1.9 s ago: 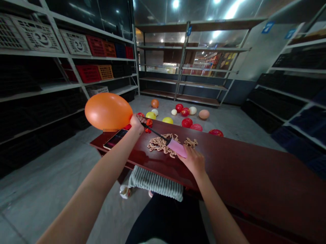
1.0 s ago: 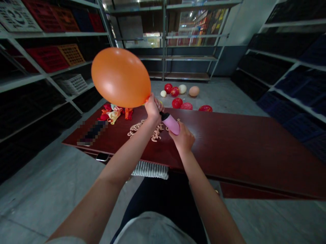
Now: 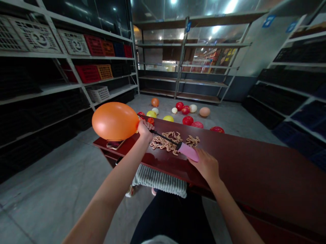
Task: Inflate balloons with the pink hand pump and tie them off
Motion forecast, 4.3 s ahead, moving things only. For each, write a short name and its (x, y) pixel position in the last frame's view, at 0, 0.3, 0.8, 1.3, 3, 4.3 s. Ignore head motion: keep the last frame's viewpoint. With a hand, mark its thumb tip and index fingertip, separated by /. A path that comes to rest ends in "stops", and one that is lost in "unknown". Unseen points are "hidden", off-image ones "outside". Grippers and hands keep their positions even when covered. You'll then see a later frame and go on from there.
orange balloon: (116, 121) (133, 118) (155, 100) (148, 102) (140, 98) (143, 93)
pink hand pump: (188, 151) (190, 151) (183, 156) (192, 177) (193, 173) (187, 163)
left hand: (145, 119)/(144, 126) (158, 122)/(158, 130) (174, 119)/(168, 124) (165, 114)/(164, 116) (161, 109)/(154, 111) (162, 107)/(156, 110)
right hand: (192, 156)/(194, 149) (194, 157)/(197, 151) (176, 156)/(177, 155) (192, 178)/(183, 170) (198, 173)/(187, 167) (188, 165)/(179, 153)

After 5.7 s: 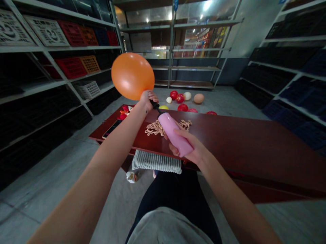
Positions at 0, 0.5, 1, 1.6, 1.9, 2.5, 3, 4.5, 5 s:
orange balloon: (133, 76) (127, 84) (142, 77) (137, 84) (120, 94) (122, 105) hidden (115, 105) (101, 106)
pink hand pump: (174, 132) (187, 143) (180, 131) (183, 143) (189, 139) (185, 120) (182, 107) (176, 113) (189, 117)
left hand: (154, 91)/(147, 95) (147, 90)/(141, 95) (162, 93)/(155, 100) (160, 100)/(154, 103) (152, 100)/(147, 103) (157, 101)/(156, 108) unknown
right hand: (174, 131)/(168, 120) (190, 138)/(179, 139) (183, 125)/(175, 127) (177, 140)/(180, 127) (190, 148)/(187, 129) (190, 127)/(184, 112) (188, 112)/(186, 102) (182, 118)/(181, 108) (190, 122)/(192, 113)

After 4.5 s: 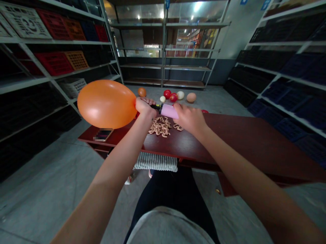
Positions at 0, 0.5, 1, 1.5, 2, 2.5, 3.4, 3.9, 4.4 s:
orange balloon: (107, 104) (90, 104) (93, 99) (97, 93) (104, 106) (104, 108) (122, 97) (149, 83) (181, 94)
pink hand pump: (171, 111) (184, 115) (186, 112) (174, 114) (180, 123) (182, 121) (176, 118) (177, 131) (183, 125)
left hand: (143, 96)/(142, 102) (133, 97)/(131, 102) unknown
right hand: (177, 116)/(176, 107) (185, 120)/(187, 111) (185, 117)/(189, 108) (177, 118)/(179, 110) (182, 126)/(184, 121) (183, 126)/(186, 121) (168, 119)/(169, 115) (168, 138)/(167, 134) (173, 118)/(166, 112)

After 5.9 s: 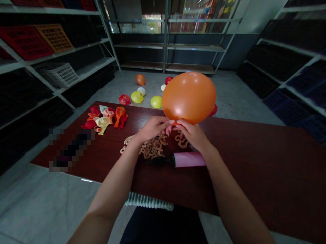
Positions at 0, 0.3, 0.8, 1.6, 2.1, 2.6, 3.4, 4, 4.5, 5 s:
orange balloon: (189, 98) (190, 96) (202, 95) (196, 97) (182, 98) (172, 98) (168, 96) (180, 98) (181, 100) (180, 91)
beige elastic tie: hidden hidden hidden (175, 106) (187, 108) (184, 113) (179, 119) hidden hidden (185, 117)
left hand: (174, 121)/(170, 132) (170, 117)/(170, 126) (167, 131)/(163, 131) (171, 113)/(172, 113) (180, 126)/(183, 112) (178, 126)/(184, 124) (175, 118)/(176, 118) (178, 118)/(177, 119) (179, 118)/(178, 120) (182, 122)/(181, 122)
right hand: (177, 125)/(173, 126) (179, 123)/(175, 124) (183, 120)/(179, 120) (182, 119)/(177, 120) (176, 123)/(171, 125) (177, 123)/(172, 122) (181, 121)/(181, 120) (165, 129)/(167, 134) (167, 129)/(165, 129) (187, 119)/(188, 124)

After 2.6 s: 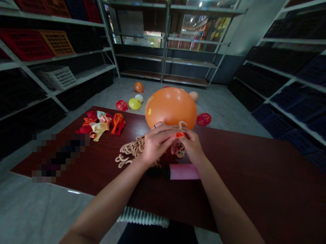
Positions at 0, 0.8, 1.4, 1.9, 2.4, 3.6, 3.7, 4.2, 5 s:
orange balloon: (171, 108) (168, 107) (178, 109) (180, 111) (179, 103) (181, 109) (182, 108) (177, 109) (177, 108)
beige elastic tie: (182, 124) (177, 129) hidden hidden (183, 127) (184, 140) (184, 140) (178, 140) (178, 129)
left hand: (177, 136)/(182, 134) (174, 128)/(175, 128) (176, 128)/(176, 129) (178, 128)/(177, 129) (180, 132)/(179, 132) (179, 139)/(182, 136) (178, 139)/(181, 136) (180, 138)/(182, 137) (176, 129)/(175, 124)
right hand: (175, 133)/(170, 132) (179, 131)/(179, 130) (164, 138)/(165, 143) (166, 139)/(163, 138) (185, 129)/(186, 134) (184, 136)/(186, 144) (183, 137)/(185, 145) (184, 135)/(180, 137) (172, 135)/(171, 136)

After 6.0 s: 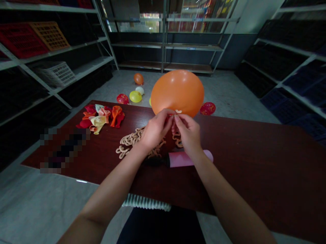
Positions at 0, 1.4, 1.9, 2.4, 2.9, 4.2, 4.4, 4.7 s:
orange balloon: (177, 93) (171, 93) (178, 94) (180, 95) (179, 94) (192, 94) stops
beige elastic tie: (178, 112) (172, 118) (173, 118) (172, 119) hidden (173, 118) stops
left hand: (173, 118)/(175, 115) (170, 120)/(170, 122) (171, 115)/(172, 112) (170, 114)/(170, 116) (175, 117)/(176, 117) (169, 110)/(167, 115) (171, 111)/(168, 115) (170, 110)/(167, 112)
right hand: (174, 117)/(172, 118) (177, 124)/(172, 119) (175, 119)/(172, 119) (174, 119)/(171, 121) (177, 118)/(174, 118) (174, 122)/(174, 119) stops

